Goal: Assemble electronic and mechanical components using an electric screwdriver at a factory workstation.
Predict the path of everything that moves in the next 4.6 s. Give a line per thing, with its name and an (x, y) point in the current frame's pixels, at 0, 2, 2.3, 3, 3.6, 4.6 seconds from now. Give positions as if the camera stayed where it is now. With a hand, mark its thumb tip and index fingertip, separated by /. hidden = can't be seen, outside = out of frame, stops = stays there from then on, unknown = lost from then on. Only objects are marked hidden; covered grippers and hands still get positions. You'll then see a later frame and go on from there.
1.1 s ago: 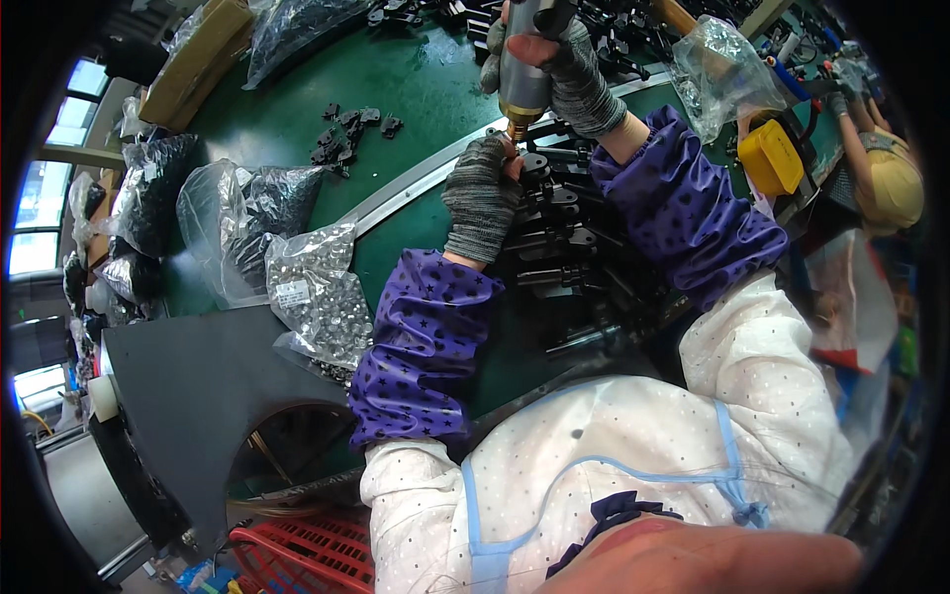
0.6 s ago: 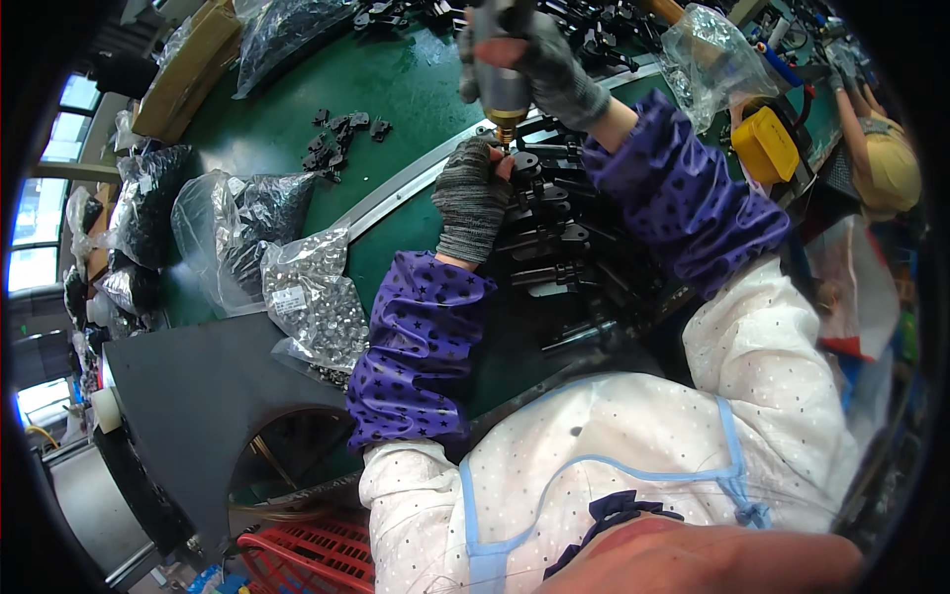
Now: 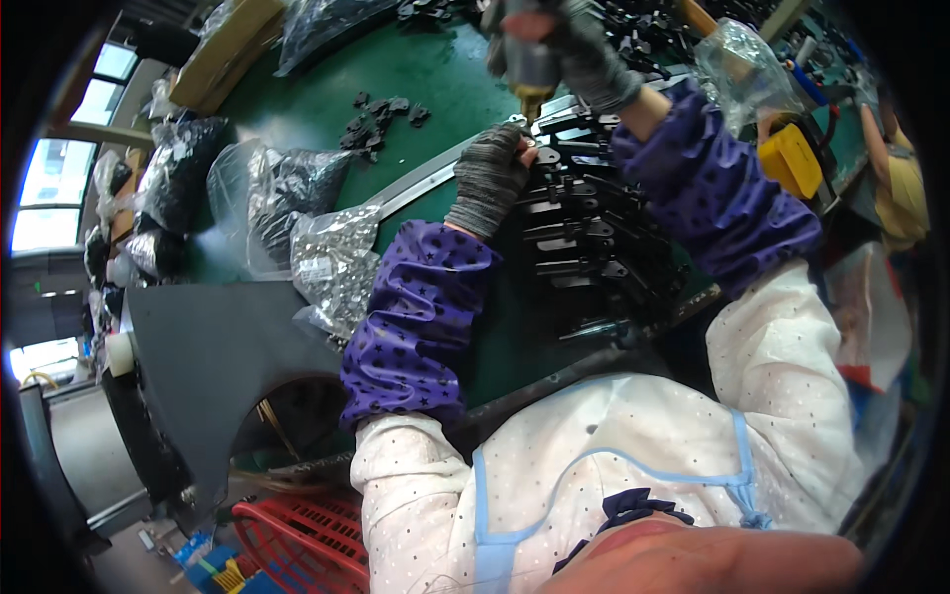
silver power screwdriver: (531, 48) (555, 37) (555, 37) (586, 89) (569, 95) (653, 66)
black metal hinge assembly: (534, 126) (515, 152) stops
black metal hinge assembly: (546, 157) (568, 183) (567, 189) (577, 191) (573, 192) (523, 176)
left hand: (536, 150)/(521, 143) (566, 191)/(552, 177) (560, 187)/(544, 183) (568, 187)/(556, 178) (565, 188)/(553, 181) (375, 137)/(357, 151)
right hand: (515, 28)/(495, 6) (565, 175)/(568, 170) (651, 39)/outside (567, 69)/(556, 38) (561, 71)/(536, 50) (714, 137)/(713, 94)

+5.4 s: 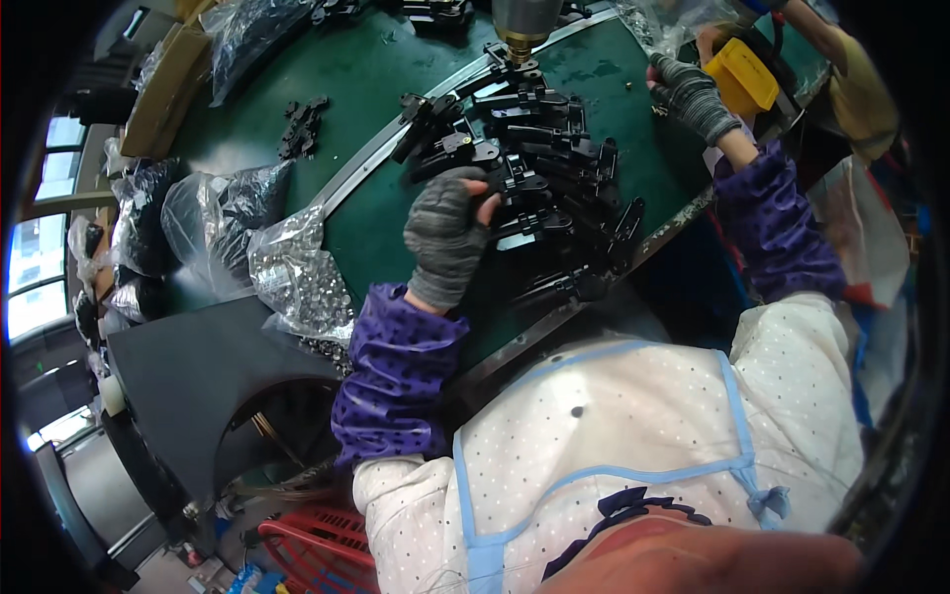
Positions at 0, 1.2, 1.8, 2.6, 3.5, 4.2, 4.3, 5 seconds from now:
silver power screwdriver: (525, 18) (525, 14) (501, 79) (448, 84) outside stops
black metal hinge assembly: (512, 184) (518, 184) (511, 189) (515, 188) (444, 167) stops
left hand: (485, 195)/(474, 184) (517, 182)/(500, 172) (507, 182)/(490, 178) (506, 186)/(489, 181) (311, 155)/(301, 155) (514, 233)/(508, 217) (521, 222)/(513, 207) (522, 231)/(518, 215)
right hand: (643, 88)/(645, 82) outside (478, 97)/(470, 56) (426, 116)/(412, 100) (679, 89)/(676, 64) (658, 88)/(660, 79) (603, 138)/(596, 132) (536, 213)/(532, 200)

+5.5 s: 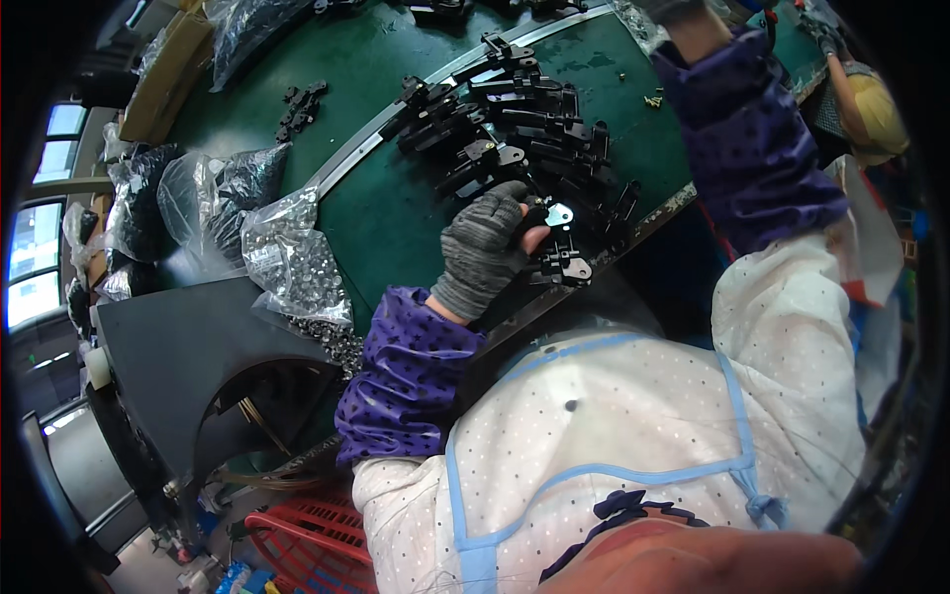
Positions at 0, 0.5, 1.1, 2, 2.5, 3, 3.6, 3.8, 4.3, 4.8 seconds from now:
silver power screwdriver: (541, 31) (549, 95) (534, 110) (545, 113) (508, 113) (449, 87) outside outside outside hidden
black metal hinge assembly: (540, 217) (500, 223) (502, 224) (505, 225) (501, 220) (496, 207) (470, 213) stops
black metal hinge assembly: (558, 269) (558, 269) (558, 269) (558, 269) (558, 269) (558, 269) (558, 269) (558, 269) (558, 269) (523, 275)
small black plastic clip: hidden hidden hidden hidden hidden hidden hidden hidden (262, 125) (501, 274)
left hand: (534, 221)/(529, 204) (498, 228)/(485, 208) (502, 219)/(494, 210) (501, 218)/(492, 212) (500, 214)/(490, 210) (488, 209)/(477, 202) (499, 295)/(485, 266) (353, 155)/(336, 155) (265, 130)/(261, 135) (499, 276)/(493, 268)
right hand: outside (515, 115)/(479, 50) (510, 136)/(466, 88) (520, 133)/(494, 93) (472, 149)/(451, 103) (428, 161)/(410, 113) (659, 90)/(660, 80) (645, 74)/(647, 66) (499, 28)/(486, 20) (543, 231)/(538, 228)

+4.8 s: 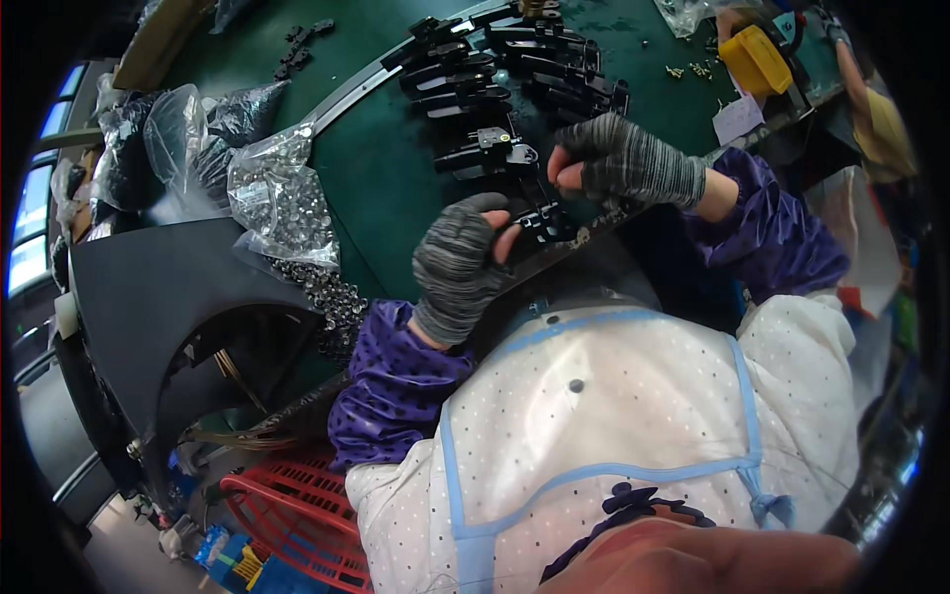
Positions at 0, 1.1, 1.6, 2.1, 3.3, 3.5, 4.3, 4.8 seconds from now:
silver power screwdriver: hidden (576, 17) (615, 108) (557, 111) outside stops
black metal hinge assembly: (422, 43) (422, 43) (422, 43) (422, 43) (417, 58) (417, 34) outside outside
black metal hinge assembly: (442, 68) (442, 68) (442, 68) (442, 68) (442, 68) (429, 47) outside outside
black metal hinge assembly: (457, 101) (457, 101) (457, 101) (457, 101) (457, 101) (432, 78) outside outside
black metal hinge assembly: (484, 151) (484, 151) (484, 151) (484, 151) (454, 130) (445, 110) (422, 18) outside
black metal hinge assembly: (537, 223) (553, 219) (558, 226) (557, 225) (498, 174) (478, 135) hidden hidden
small black plastic clip: (512, 220) (547, 211) hidden hidden hidden hidden hidden hidden
left hand: (510, 222)/(505, 212) (555, 223)/(546, 205) (569, 230)/(541, 208) (567, 232)/(544, 217) (515, 212)/(526, 149) (487, 179)/(504, 133) outside (336, 32)/(336, 16)
right hand: (563, 178)/(556, 176) outside (596, 165)/(556, 69) (523, 171)/(496, 115) (422, 68)/(415, 49) (411, 42)/(405, 34) outside (492, 9)/(485, 3)

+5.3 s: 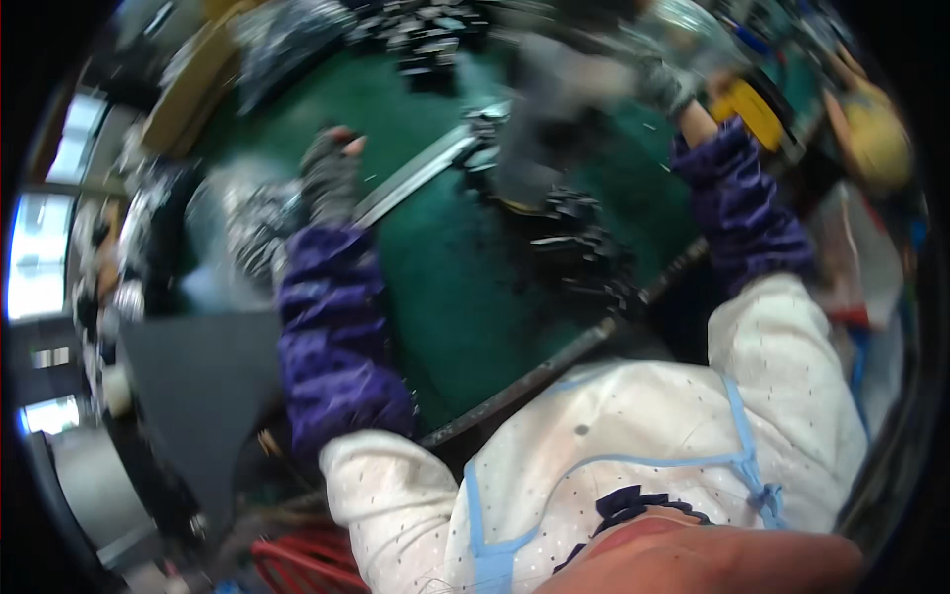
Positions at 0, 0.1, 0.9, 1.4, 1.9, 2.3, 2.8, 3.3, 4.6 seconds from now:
silver power screwdriver: (546, 111) (546, 111) (546, 111) (546, 111) (546, 111) (546, 111) (520, 42) (519, 49) (489, 44)
black metal hinge assembly: (478, 146) (478, 146) (486, 132) (486, 118) (482, 118) (499, 132) (521, 126) (514, 129) (510, 132)
small black plastic clip: (353, 135) (351, 155) (453, 131) (478, 127) hidden hidden hidden hidden hidden
left hand: (359, 142)/(349, 132) (357, 159)/(346, 152) (460, 137)/(445, 130) (482, 133)/(466, 131) (488, 136)/(470, 135) (500, 135)/(485, 131) (509, 130)/(495, 131) (509, 130)/(494, 128) (508, 129)/(493, 120)
right hand: (585, 65)/(579, 49) (626, 76)/(619, 60) (611, 154)/(599, 142) (485, 106)/(484, 105) (481, 124)/(486, 127) (602, 111)/(599, 55) (501, 21)/outside (497, 27)/outside (484, 28)/(454, 8)

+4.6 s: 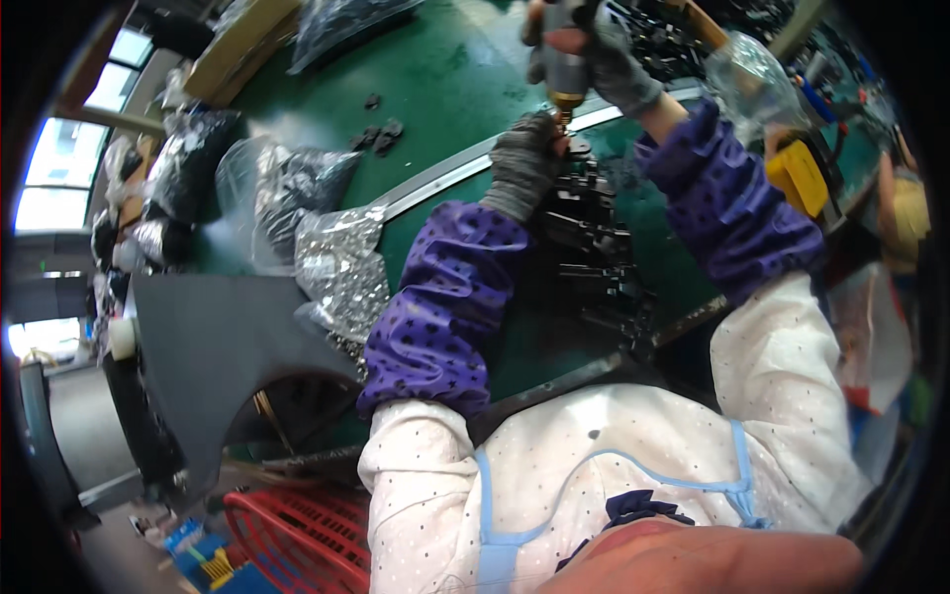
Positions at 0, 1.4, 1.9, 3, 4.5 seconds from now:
silver power screwdriver: (564, 52) (649, 108) (649, 108) (628, 97) (635, 68)
black metal hinge assembly: (570, 147) (529, 143) stops
black metal hinge assembly: (579, 186) (610, 189) (599, 188) (602, 191) (557, 174)
left hand: (566, 142)/(553, 130) (583, 180)/(577, 163) (572, 188)/(581, 173) (592, 186)/(582, 175) (419, 156)/(423, 148)
right hand: (566, 38)/(536, 8) (691, 188)/(694, 188) (595, 170)/(592, 172) (617, 101)/(616, 61) (724, 201)/(726, 192)

